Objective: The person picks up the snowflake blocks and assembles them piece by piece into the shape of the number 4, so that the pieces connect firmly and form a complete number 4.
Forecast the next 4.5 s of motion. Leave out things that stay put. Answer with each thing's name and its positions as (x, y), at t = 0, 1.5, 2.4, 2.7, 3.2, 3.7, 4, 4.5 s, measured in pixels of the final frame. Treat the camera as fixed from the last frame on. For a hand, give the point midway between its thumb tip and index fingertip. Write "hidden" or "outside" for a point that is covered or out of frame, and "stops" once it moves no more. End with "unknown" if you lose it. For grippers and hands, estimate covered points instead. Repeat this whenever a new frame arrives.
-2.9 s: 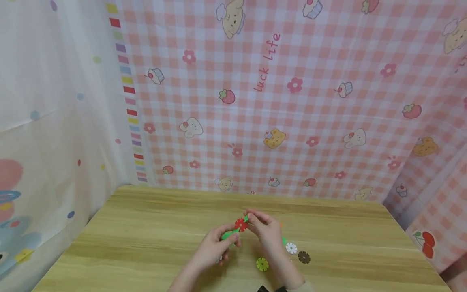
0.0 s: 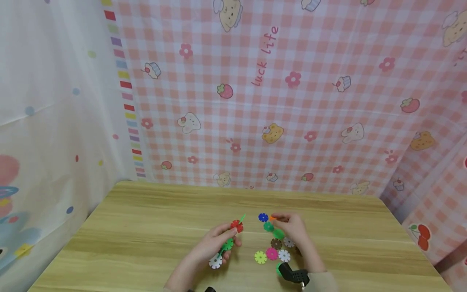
dark green snowflake block: (269, 226) (268, 228) (253, 213) stops
right hand: (268, 215) (263, 220) (253, 206) stops

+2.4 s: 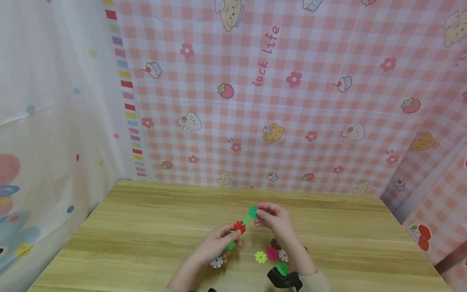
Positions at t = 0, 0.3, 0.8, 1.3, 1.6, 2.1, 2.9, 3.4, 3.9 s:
snowflake block assembly: (231, 244) (231, 244) (232, 244) (231, 245) (231, 245) (231, 245) (231, 246) (236, 251) (237, 263)
light green snowflake block: (247, 220) (246, 220) (247, 221) (247, 221) (247, 221) (246, 221) (246, 223) (253, 238) hidden
dark green snowflake block: (253, 213) (253, 213) (253, 213) (253, 214) (254, 214) (251, 215) (252, 217) (259, 235) (262, 248)
left hand: (241, 226) (241, 227) (241, 229) (241, 230) (241, 228) (241, 228) (241, 230) (245, 243) (246, 255)
right hand: (253, 206) (252, 207) (252, 207) (252, 207) (253, 207) (251, 208) (252, 211) (254, 228) (250, 249)

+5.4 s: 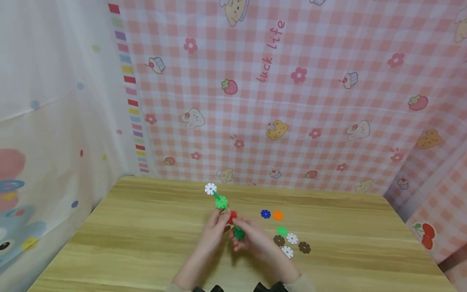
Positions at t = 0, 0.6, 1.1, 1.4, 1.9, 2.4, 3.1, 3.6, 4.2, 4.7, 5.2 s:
snowflake block assembly: (227, 212) (223, 211) (220, 210) stops
dark green snowflake block: (239, 233) (230, 235) (226, 235) (218, 234) (215, 234) stops
light green snowflake block: (282, 231) (282, 231) (282, 231) (282, 231) (282, 231) (282, 231) (282, 231) (281, 231) (279, 229) (245, 224) (225, 229)
left hand: (230, 205) (227, 204) (223, 202) stops
right hand: (229, 218) (222, 217) (222, 218) (229, 219) (270, 211) (279, 227) (278, 227) (278, 229) (275, 224) (244, 219) (227, 224)

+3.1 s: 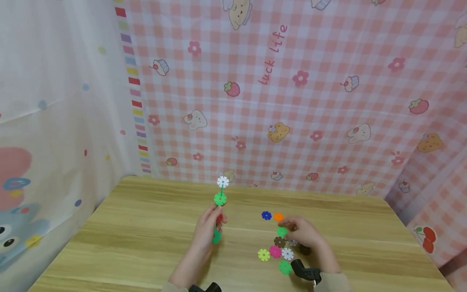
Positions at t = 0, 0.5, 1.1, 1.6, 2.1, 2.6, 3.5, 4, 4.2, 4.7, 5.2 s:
light green snowflake block: (282, 232) (282, 232) (279, 230) (246, 224) (227, 229) (225, 230) (222, 232) hidden hidden hidden hidden
right hand: (278, 228) (278, 230) (276, 225) (245, 219) (228, 224) (226, 224) (223, 220) (222, 222) stops

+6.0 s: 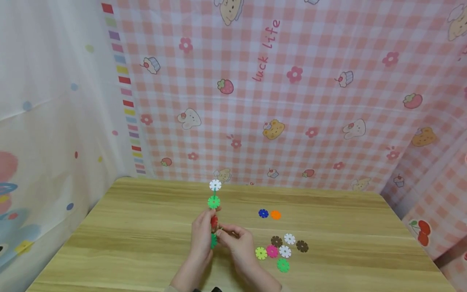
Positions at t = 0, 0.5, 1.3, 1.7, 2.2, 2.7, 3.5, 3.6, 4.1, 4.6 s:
orange snowflake block: (276, 215) (276, 215) (276, 215) (276, 215) (276, 215) (278, 215) (260, 210) (256, 211) (236, 222) (231, 225)
right hand: (218, 225) (218, 225) (238, 208) (274, 205) (273, 208) (272, 211) (257, 205) (254, 207) (236, 216) (232, 219)

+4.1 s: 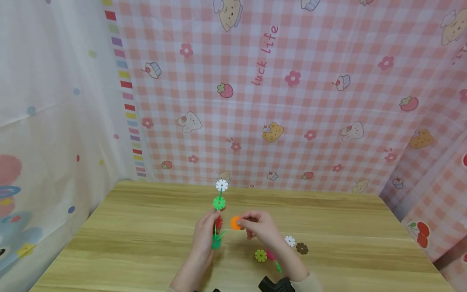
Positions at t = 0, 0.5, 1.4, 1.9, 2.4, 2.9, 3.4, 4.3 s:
orange snowflake block: (236, 223) (231, 226) stops
right hand: (236, 218) (232, 221) (230, 223) (230, 226) (237, 216) (262, 209) (260, 212) (260, 220)

